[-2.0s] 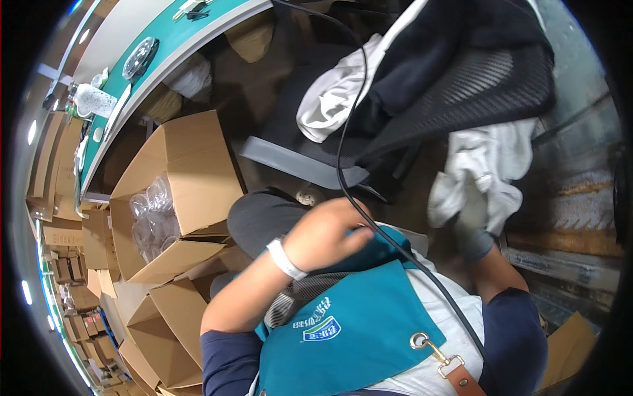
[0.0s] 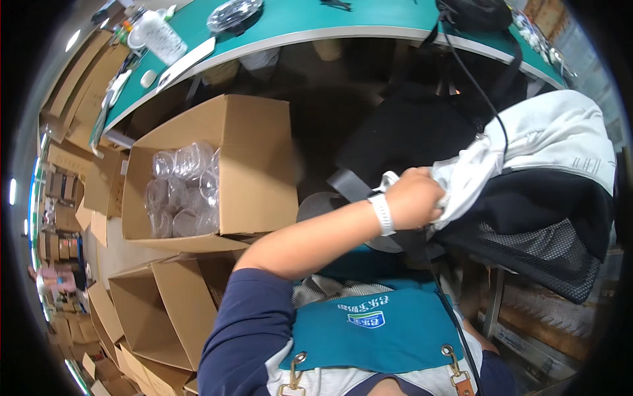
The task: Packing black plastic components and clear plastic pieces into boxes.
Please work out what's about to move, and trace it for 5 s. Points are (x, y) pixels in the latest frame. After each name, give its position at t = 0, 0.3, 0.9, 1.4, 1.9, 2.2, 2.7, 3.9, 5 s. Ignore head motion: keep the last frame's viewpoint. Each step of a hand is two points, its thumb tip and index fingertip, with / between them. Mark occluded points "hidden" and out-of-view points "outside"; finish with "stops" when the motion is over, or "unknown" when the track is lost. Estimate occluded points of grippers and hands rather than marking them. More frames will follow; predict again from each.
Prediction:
open cardboard box of black parts: (163, 312) (163, 312) (162, 319) (160, 316) (159, 298) (162, 289) (181, 292) (188, 300) (187, 322)
white jacket: (514, 153) (497, 158) (443, 171) stops
left hand: (438, 207)/(434, 199) (432, 193)/(421, 176) (178, 325)/(161, 328) (174, 286)/(169, 288) (207, 302)/(204, 306) (212, 304)/(207, 307) (202, 303)/(197, 306) (200, 339)/(195, 334) (282, 364)/(278, 368)
right hand: (360, 242)/(362, 245) (424, 229)/(427, 231) (269, 251)/(252, 226) (223, 193)/(214, 162) (179, 179)/(187, 162) (201, 203)/(203, 191) (215, 92)/(212, 86) (410, 241)/(414, 235) (258, 281)/(248, 269)

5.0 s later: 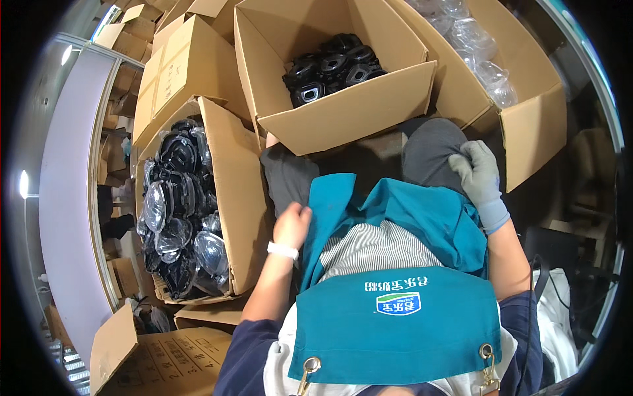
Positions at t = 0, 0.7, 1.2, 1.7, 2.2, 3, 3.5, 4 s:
open cardboard box of black parts: (331, 74) (331, 60) (324, 69) (328, 85) stops
black plastic housing: hidden hidden hidden hidden (334, 145) (348, 146) (358, 139) (334, 70)
clear plastic cover: hidden hidden hidden hidden (488, 78) (510, 85) (521, 90) (440, 3)
left hand: (309, 211)/(296, 207) (314, 116)/(303, 95) (334, 166)/(320, 164) (356, 108)/(353, 114) (355, 138)/(328, 135) (359, 149)/(335, 140) (364, 138)/(359, 132) (308, 75)/(319, 59)
right hand: (453, 162)/(461, 147) (460, 142)/(461, 134) (397, 136)/(400, 120) (464, 30)/(470, 33) (491, 74)/(503, 74) (536, 198)/(538, 192) (528, 113)/(531, 112) (460, 19)/(454, 0)

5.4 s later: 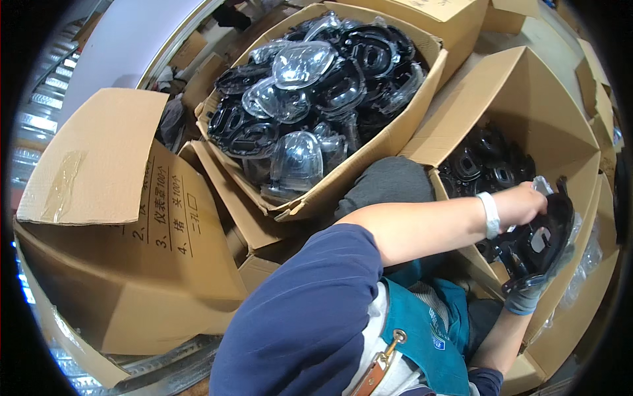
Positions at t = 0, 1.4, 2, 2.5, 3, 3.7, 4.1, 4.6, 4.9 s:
black plastic housing: (536, 240) (526, 210) (534, 233) (537, 234) (533, 224) (530, 231) (543, 235) (545, 226) (543, 233)
clear plastic cover: (556, 233) (516, 238) (545, 242) (541, 238) (536, 230) (534, 234) (541, 244) (534, 230) (533, 236)
left hand: (540, 205)/(544, 208) (542, 199)/(551, 199) (538, 245)/(543, 199) (528, 266)/(548, 202) (539, 229)/(534, 191) (535, 246)/(536, 194) (532, 237)/(544, 217) (540, 211)/(534, 176) (534, 228)/(532, 191)
right hand: (546, 245)/(560, 221) (501, 234)/(542, 208) (534, 237)/(558, 221) (538, 250)/(557, 220) (540, 238)/(560, 212) (539, 236)/(556, 215) (566, 247)/(560, 213) (544, 247)/(557, 235) (562, 252)/(558, 242)

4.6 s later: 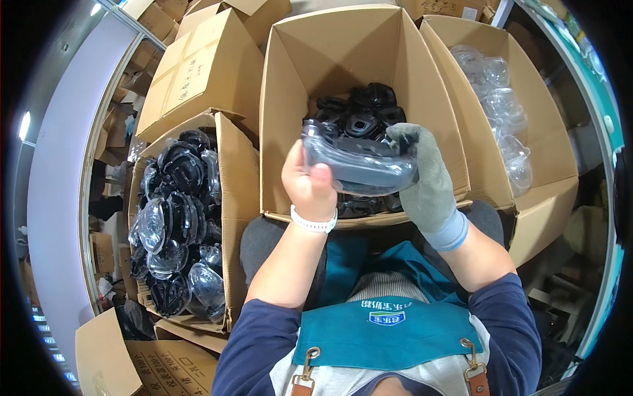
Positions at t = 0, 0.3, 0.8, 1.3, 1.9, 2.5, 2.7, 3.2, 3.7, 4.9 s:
black plastic housing: (360, 155) (373, 157) (374, 189) (350, 184) (357, 182) (349, 177) (345, 184) (352, 183) hidden (375, 295)
clear plastic cover: (360, 168) (373, 167) (372, 180) (350, 180) (355, 176) (349, 179) (344, 192) (352, 188) hidden (375, 295)
left hand: (316, 170)/(320, 132) (344, 175)/(341, 136) (384, 203)/(367, 179) (359, 203)/(334, 176) (351, 190)/(334, 174) (326, 161)/(316, 135) (320, 176)/(316, 170) (322, 163)/(321, 161) (357, 322)/(349, 316) (371, 312)/(366, 297)
right hand: (396, 158)/(396, 134) (423, 134)/(409, 134) (380, 179)/(380, 176) (384, 186)/(391, 193) (366, 206)/(395, 187) (366, 201)/(366, 170) (360, 204)/(363, 184) (364, 194)/(372, 195) (374, 317)/(377, 297) (377, 313)/(380, 283)

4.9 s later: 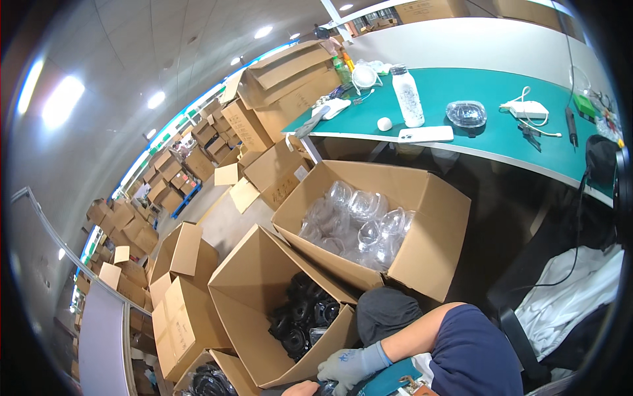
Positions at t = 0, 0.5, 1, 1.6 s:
black plastic housing: (328, 389) (308, 368) (311, 352) (299, 357)
clear plastic cover: (328, 389) (308, 370) (316, 355) (303, 361)
left hand: outside/(321, 392) (314, 384)/(292, 379) (318, 368)/(296, 364) (315, 368)/(295, 359)
right hand: outside/(332, 383) (303, 340)/(305, 348) (331, 296)/(315, 337) (311, 347)/(291, 330)

